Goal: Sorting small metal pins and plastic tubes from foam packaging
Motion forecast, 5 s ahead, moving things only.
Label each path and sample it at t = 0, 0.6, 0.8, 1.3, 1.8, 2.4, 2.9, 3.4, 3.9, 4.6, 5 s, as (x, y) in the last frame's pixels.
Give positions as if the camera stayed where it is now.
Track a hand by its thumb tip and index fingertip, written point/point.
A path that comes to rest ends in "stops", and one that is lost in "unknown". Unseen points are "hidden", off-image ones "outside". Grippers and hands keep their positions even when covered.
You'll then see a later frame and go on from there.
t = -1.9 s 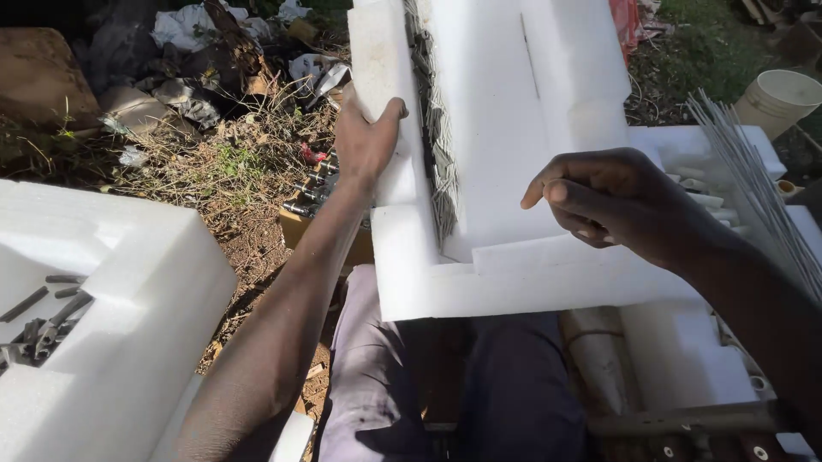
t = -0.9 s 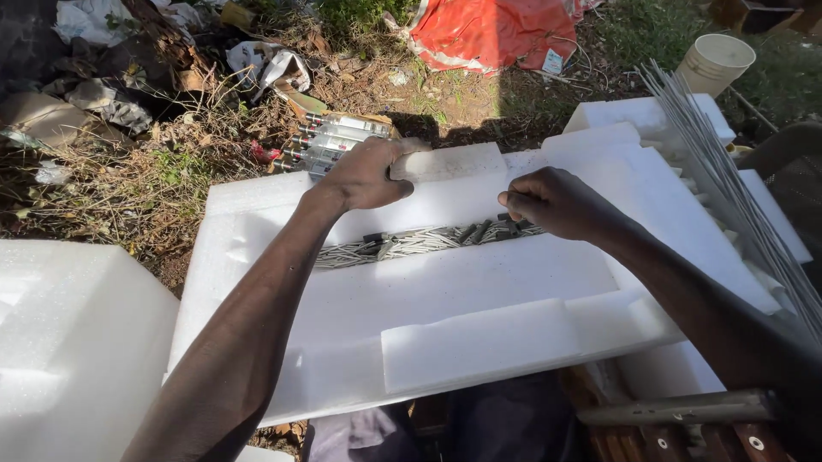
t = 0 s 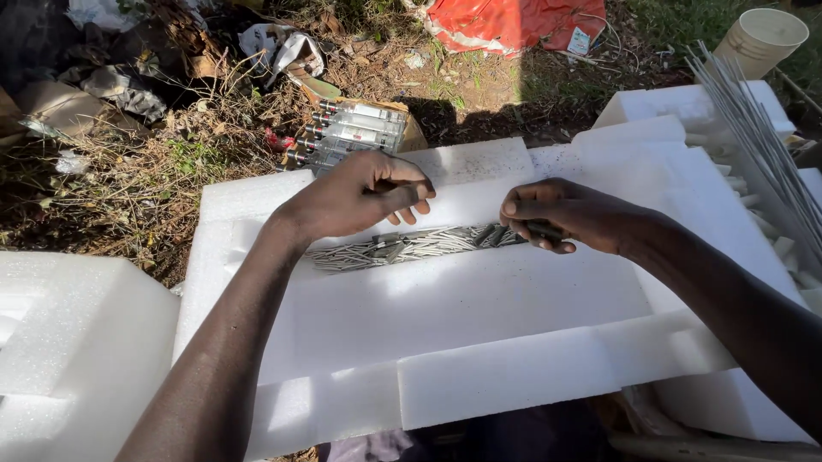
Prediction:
handful of dark plastic tubes: (542, 231) (466, 230) (444, 230) (434, 239) (433, 245) (436, 291) (464, 230) (458, 231) (455, 229) (459, 213) (502, 184)
left hand: (422, 195)/(438, 193) (386, 264)/(394, 259) (387, 253)/(394, 253) (407, 255)/(406, 252) (404, 251)/(410, 247) (401, 239)/(415, 229) (397, 262)/(400, 258) (420, 230)/(416, 235) (409, 202)/(431, 209) (404, 195)/(417, 212) (389, 248)/(389, 243)
right hand: (511, 205)/(503, 228) (450, 229)/(444, 239) (433, 233)/(433, 237) (437, 236)/(452, 238) (425, 252)/(438, 251) (431, 304)/(434, 289) (427, 210)/(445, 234) (428, 212)/(436, 236) (427, 209)/(417, 229) (438, 182)/(436, 214) (482, 198)/(483, 208)

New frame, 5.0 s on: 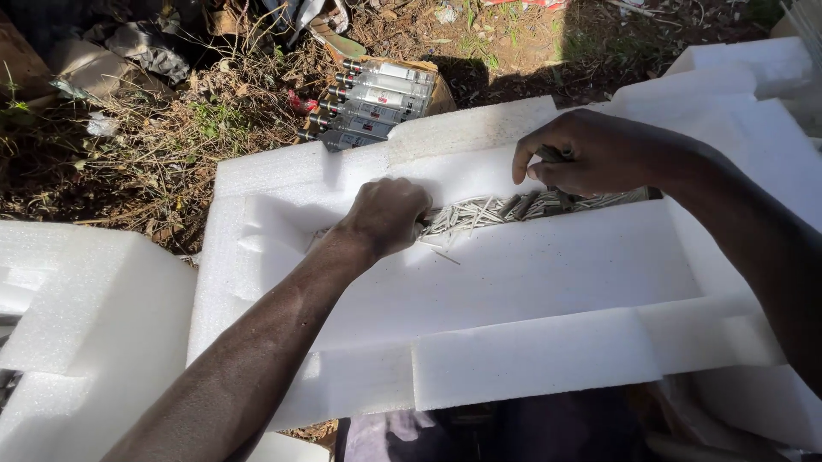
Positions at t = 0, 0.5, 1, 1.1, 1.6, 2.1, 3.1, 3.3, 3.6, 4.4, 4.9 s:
handful of dark plastic tubes: (552, 157) (520, 205) (523, 181) (520, 195) (499, 201) (546, 202) (617, 174) (607, 162) (564, 200) (538, 220) (528, 220)
left hand: (416, 224)/(416, 218) (455, 214)/(450, 226) (471, 204)/(477, 216) (474, 199)/(471, 211) (470, 213)/(479, 218) (475, 193)/(472, 212) (569, 301)/(559, 289) (553, 257)/(530, 260) (541, 215)/(549, 231) (517, 162)/(578, 212) (516, 160)/(569, 214)
right hand: (527, 172)/(527, 184) (524, 215)/(519, 204) (511, 190)/(523, 207) (508, 199)/(523, 207) (489, 213)/(520, 210) (540, 217)/(548, 201) (563, 154)/(591, 180) (588, 183)/(620, 198) (577, 205)/(601, 205) (526, 204)/(537, 222) (523, 178)/(517, 189)

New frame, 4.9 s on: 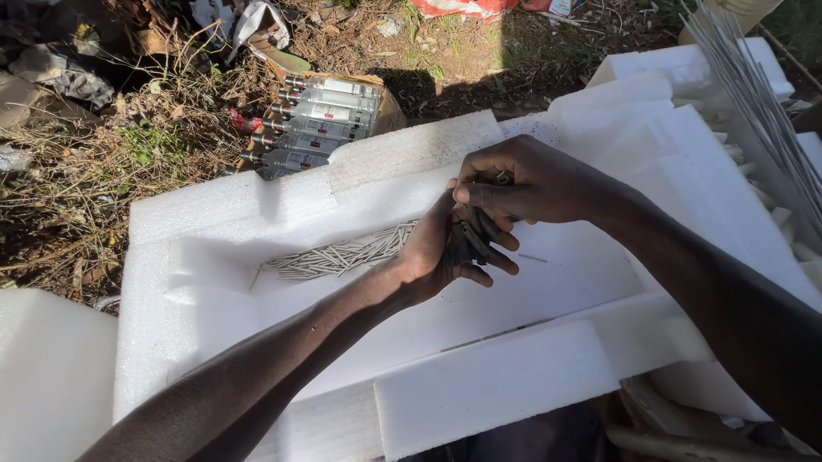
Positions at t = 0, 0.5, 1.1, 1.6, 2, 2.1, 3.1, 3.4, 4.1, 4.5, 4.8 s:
white foam packaging tray: (435, 272) (435, 272) (435, 272) (441, 267) (407, 265) (407, 268) (413, 261) stops
handful of dark plastic tubes: (471, 235) (472, 238) (472, 242) (216, 211) outside outside hidden hidden hidden hidden hidden
left hand: (454, 176)/(510, 224) (458, 179)/(506, 219) (485, 190)/(509, 229) (237, 154)/(275, 209) outside outside (491, 209)/(495, 202) (507, 226)/(512, 214) (495, 217)/(498, 211) stops
right hand: (461, 195)/(457, 206) (443, 206)/(437, 212) (466, 140)/(459, 147) (451, 156)/(453, 154) (433, 161)/(453, 160) (436, 164)/(451, 159) (536, 160)/(526, 166) (584, 183)/(592, 188) (557, 191)/(569, 183) (557, 193)/(566, 194) (545, 199)/(551, 191)

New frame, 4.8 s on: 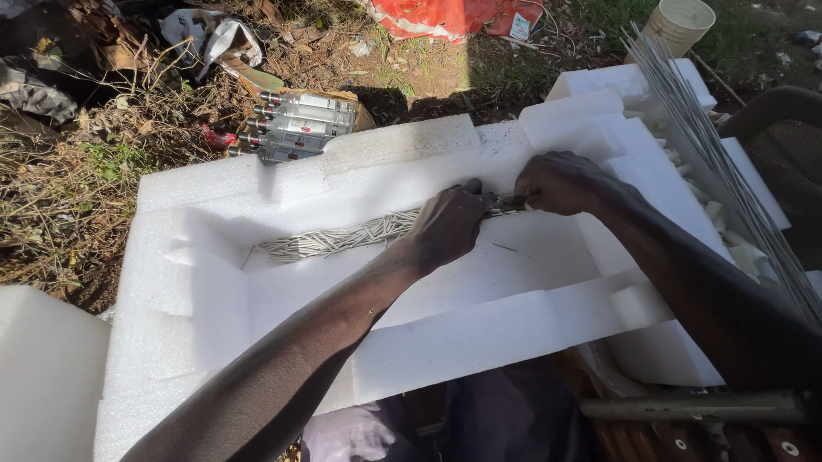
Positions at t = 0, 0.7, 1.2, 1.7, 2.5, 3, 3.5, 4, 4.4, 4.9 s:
handful of dark plastic tubes: (509, 203) (500, 212) (496, 232) (501, 223) (499, 194) (497, 190) (542, 163) (531, 184) (518, 181) (521, 183)
left hand: (481, 219)/(485, 215) (481, 222)/(480, 218) (472, 224)/(469, 221) (460, 209)/(457, 214) (461, 202)/(458, 220) (458, 198)/(468, 200) (465, 205)/(468, 219) (425, 213)/(429, 212) (452, 202)/(456, 198) (435, 210)/(441, 211)
right hand: (524, 203)/(528, 196) (503, 204)/(488, 204) (486, 241)/(487, 215) (506, 229)/(495, 225) (489, 190)/(495, 188) (485, 196)/(494, 200) (511, 134)/(510, 166) (532, 192)/(531, 206) (515, 192)/(492, 195) (524, 184)/(505, 189)

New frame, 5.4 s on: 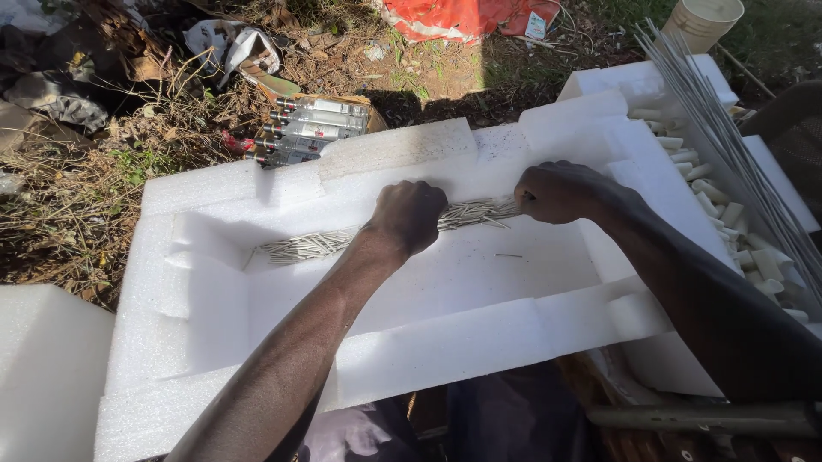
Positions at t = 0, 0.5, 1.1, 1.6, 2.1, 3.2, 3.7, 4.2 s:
handful of dark plastic tubes: (528, 196) (515, 201) (514, 201) (515, 201) (474, 227) (427, 198) outside hidden
left hand: (424, 214)/(435, 212) (410, 215)/(418, 220) (419, 218)/(428, 217) (423, 225)/(443, 215) (456, 174)/(496, 216) (437, 135)/(440, 177) outside unknown
right hand: (524, 201)/(523, 215) (513, 208)/(512, 224) (507, 204)/(500, 216) (505, 205)/(501, 220) (466, 178)/(456, 194) (457, 130)/(443, 145) (419, 254)/(413, 251) (459, 184)/(449, 184)

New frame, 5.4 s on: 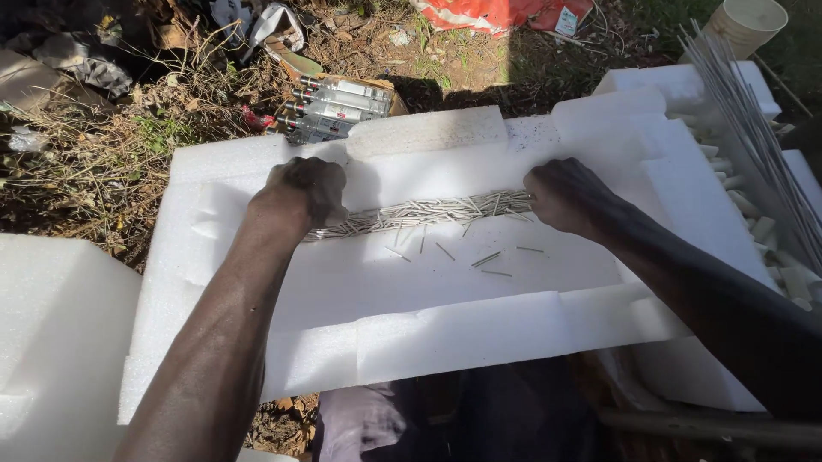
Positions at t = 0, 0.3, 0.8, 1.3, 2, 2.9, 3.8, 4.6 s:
left hand: (337, 203)/(330, 198) (329, 251)/(320, 232) (347, 242)/(340, 226) (364, 219)/(365, 208) (370, 230)/(354, 215) (406, 231)/(406, 215) (398, 227)/(402, 210) (411, 221)/(411, 200)
right hand: (536, 196)/(545, 202) (511, 205)/(523, 206) (509, 206)/(520, 207) (496, 210)/(490, 199) (501, 206)/(512, 219) (473, 228)/(476, 224) (446, 242)/(443, 209) (431, 234)/(436, 200)

